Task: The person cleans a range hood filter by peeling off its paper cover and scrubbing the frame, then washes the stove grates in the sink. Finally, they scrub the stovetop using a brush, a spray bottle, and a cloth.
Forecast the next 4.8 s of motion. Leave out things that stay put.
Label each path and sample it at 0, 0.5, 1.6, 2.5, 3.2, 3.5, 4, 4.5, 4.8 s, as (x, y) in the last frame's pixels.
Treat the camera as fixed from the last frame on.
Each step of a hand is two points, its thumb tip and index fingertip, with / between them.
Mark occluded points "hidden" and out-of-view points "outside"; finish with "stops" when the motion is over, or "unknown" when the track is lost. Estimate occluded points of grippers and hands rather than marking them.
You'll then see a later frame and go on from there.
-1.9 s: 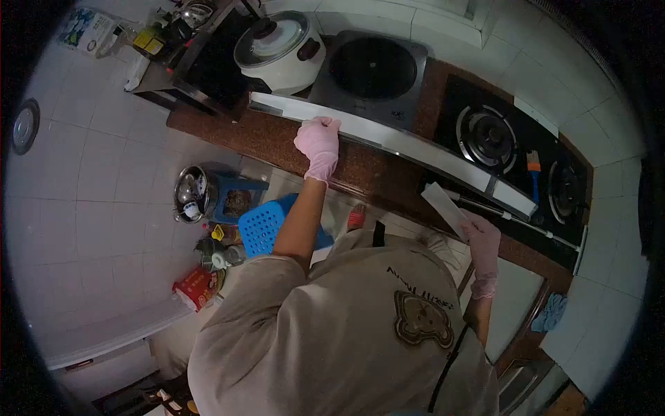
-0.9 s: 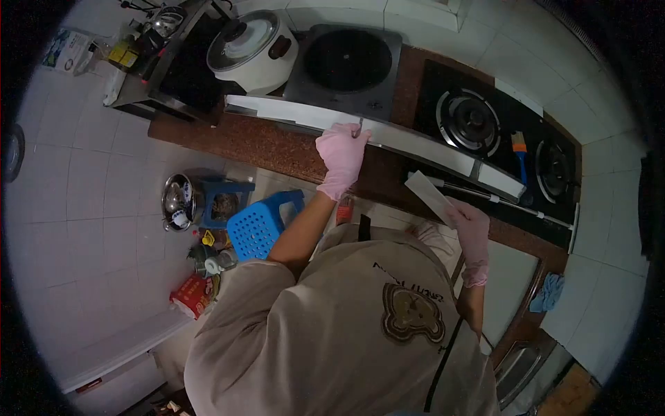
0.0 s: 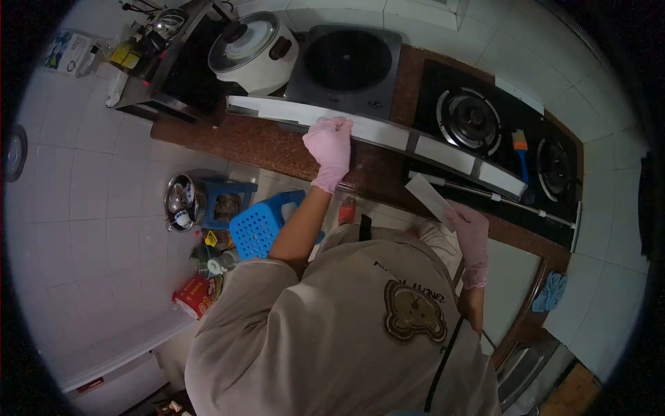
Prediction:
folded white paper liner: (433, 200) (433, 200) (456, 219) (450, 214) (457, 180) (457, 164) stops
folded white paper liner: (446, 155) (446, 155) (448, 156) (426, 148) hidden hidden hidden hidden hidden
left hand: (350, 123)/(343, 124) (351, 140)/(348, 125) (425, 142)/(417, 145) (398, 160)/(396, 142) (442, 168)/(442, 169) (438, 159)/(434, 149) (448, 190)/(460, 166) (445, 187)/(460, 164) (443, 185)/(456, 162)
right hand: (450, 213)/(449, 203) (450, 214)/(449, 203) (473, 235)/(474, 225) (470, 225)/(469, 218) (478, 191)/(478, 185) (484, 175)/(489, 176) (480, 174)/(487, 176) (467, 188)/(482, 168) (466, 190)/(480, 168)

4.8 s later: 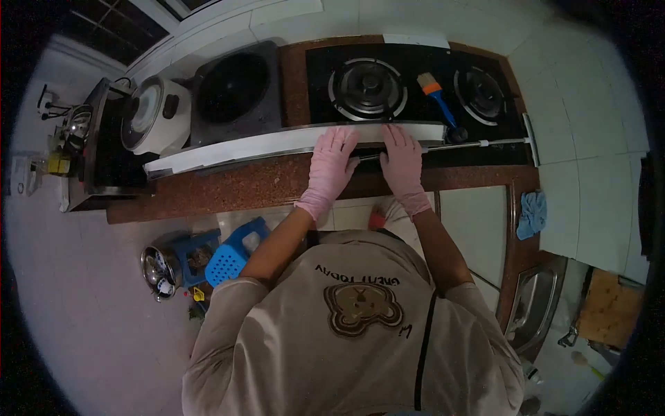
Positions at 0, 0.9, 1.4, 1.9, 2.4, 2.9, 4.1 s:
long metal grease tray: (291, 141) (291, 141) (285, 139) (274, 145) (263, 149) (311, 124) (390, 104)
folded white paper liner: (368, 133) (371, 133) (359, 132) (349, 137) (346, 138) (413, 119) (487, 103)
folded white paper liner: (424, 132) (424, 132) (419, 129) (416, 133) (427, 134) (481, 120) (537, 112)
left hand: (353, 160)/(355, 133) (272, 171)/(277, 167) (165, 176)/(175, 170) (163, 171)/(168, 164) (166, 171)/(149, 168) (172, 153)/(168, 145) (394, 103)/(393, 75)
right hand: (383, 154)/(386, 127) (381, 142)/(371, 141) (389, 140)/(382, 138) (396, 139)/(391, 142) (413, 141)/(407, 149) (466, 125)/(460, 129) (517, 114)/(512, 119)

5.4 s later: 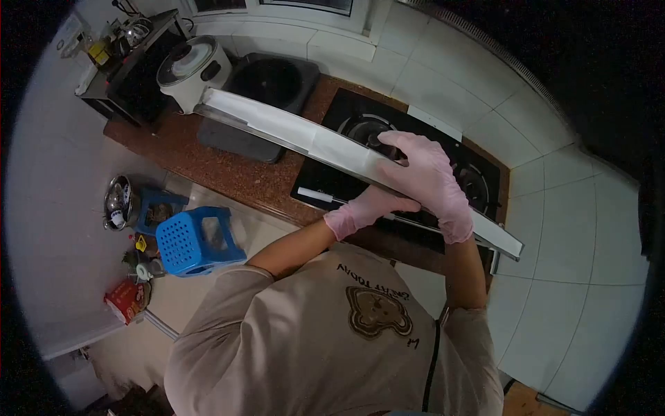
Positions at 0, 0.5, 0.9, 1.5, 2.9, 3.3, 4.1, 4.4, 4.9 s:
long metal grease tray: (369, 165) (363, 166) (371, 177) (395, 189) (446, 205) (441, 204) (435, 201) stops
folded white paper liner: hidden hidden (445, 222) (468, 231) (505, 240) (497, 239) (506, 233) (509, 242) (496, 237)
folded white paper liner: (502, 239) (493, 253) (493, 258) (513, 264) (535, 262) stops
left hand: (418, 207)/(418, 173) (407, 200)/(419, 172) (410, 218)/(418, 175) (404, 196)/(420, 173) (424, 203)/(426, 170) (424, 201)/(425, 169) stops
right hand: (382, 166)/(387, 141) (344, 158)/(354, 143) (310, 190)/(322, 146) (348, 206)/(370, 175) (475, 238)/(487, 238) (494, 250)/(498, 243) (510, 248)/(513, 244) (522, 250)/(524, 243) (494, 247)/(496, 242)

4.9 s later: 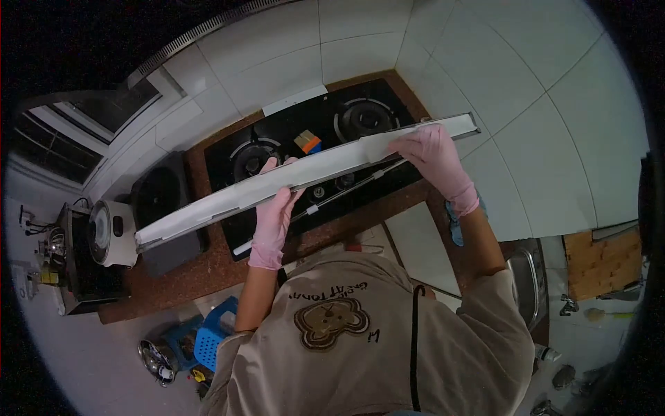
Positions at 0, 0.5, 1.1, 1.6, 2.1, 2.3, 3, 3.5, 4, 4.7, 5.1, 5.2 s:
folded white paper liner: (395, 142) (404, 144) (403, 148) (410, 152) (398, 147) (400, 146) (399, 141) (412, 144) (406, 139) (408, 143) (420, 145) (418, 157)
folded white paper liner: (454, 126) (462, 131) (463, 132) (460, 131) (457, 131) (456, 130) (451, 129) (461, 133) (452, 129) (468, 133) stops
right hand: (402, 152)/(399, 147) (402, 139)/(397, 130) (392, 141)/(388, 134) (404, 136)/(404, 136) (390, 139)/(391, 135) (392, 140)/(390, 134) (385, 177)/(391, 150) (383, 172)/(391, 149) (387, 169)/(391, 149) (403, 137)/(402, 132) (421, 134)/(413, 123) (416, 142)/(406, 132)

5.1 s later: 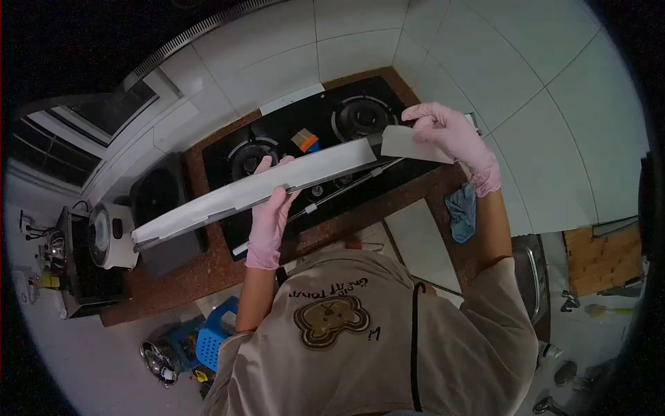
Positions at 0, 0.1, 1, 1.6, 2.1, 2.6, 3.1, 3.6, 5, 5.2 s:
long metal grease tray: (301, 173) (303, 173) (301, 176) (309, 170) (316, 166) (316, 169) (326, 167) (324, 159) (283, 131) (243, 164)
folded white paper liner: (416, 144) (414, 156) (398, 147) (408, 140) (414, 137) (413, 142) (412, 142) (407, 131) (366, 107) (338, 138)
folded white paper liner: (462, 132) (462, 133) (458, 135) (452, 130) (460, 127) (461, 132) (461, 130) (454, 119) hidden hidden
left hand: (281, 186)/(271, 158) (282, 186)/(272, 158) (287, 188)/(274, 159) (283, 185)/(273, 158) (282, 184)/(273, 156) (285, 185)/(275, 157) (284, 183)/(276, 156) (281, 178)/(269, 152) (265, 153)/(260, 136) (261, 170)/(262, 154)
right hand: (417, 133)/(408, 121) (411, 140)/(402, 130) (399, 137)/(387, 102) (405, 159)/(405, 139) (408, 164)/(410, 142) (402, 161)/(403, 141) (430, 148)/(431, 137) (440, 147)/(420, 143) (406, 82)/(396, 74) (395, 108)/(385, 105)

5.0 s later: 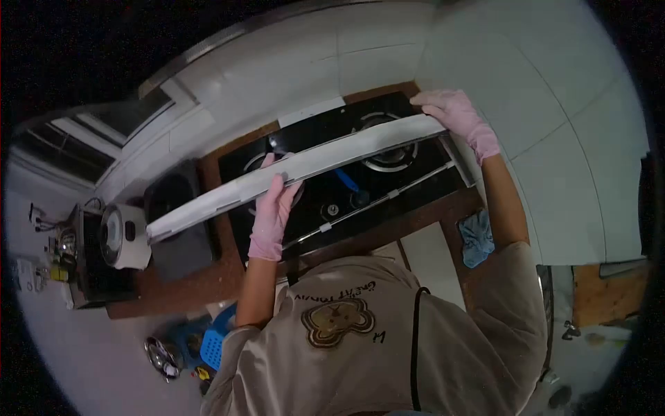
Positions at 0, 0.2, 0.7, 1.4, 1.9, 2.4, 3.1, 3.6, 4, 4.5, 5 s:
long metal grease tray: (293, 170) (249, 196) (235, 220) (194, 249) (190, 250) (199, 242) stops
folded white paper liner: (383, 134) (353, 164) (327, 190) (267, 206) (268, 206) (268, 205) (267, 190) (270, 196) (266, 207) (271, 207) (272, 211)
left hand: (277, 176)/(274, 156) (274, 191)/(275, 173) (252, 213)/(255, 200) (218, 245)/(218, 237) (246, 213)/(241, 203) (245, 208)/(243, 207) (217, 208)/(206, 197) (254, 223)/(226, 172) (247, 211)/(249, 194) (207, 213)/(230, 191) (249, 220)/(253, 218)
right hand: (427, 108)/(418, 99) (414, 136)/(404, 131) (377, 165)/(369, 162) (306, 178)/(296, 175) (298, 180)/(292, 175) (294, 178)/(288, 171) (285, 173)/(280, 172) (285, 166)/(274, 167) (289, 175)/(284, 142) (286, 192)/(286, 188) (297, 200)/(295, 196)

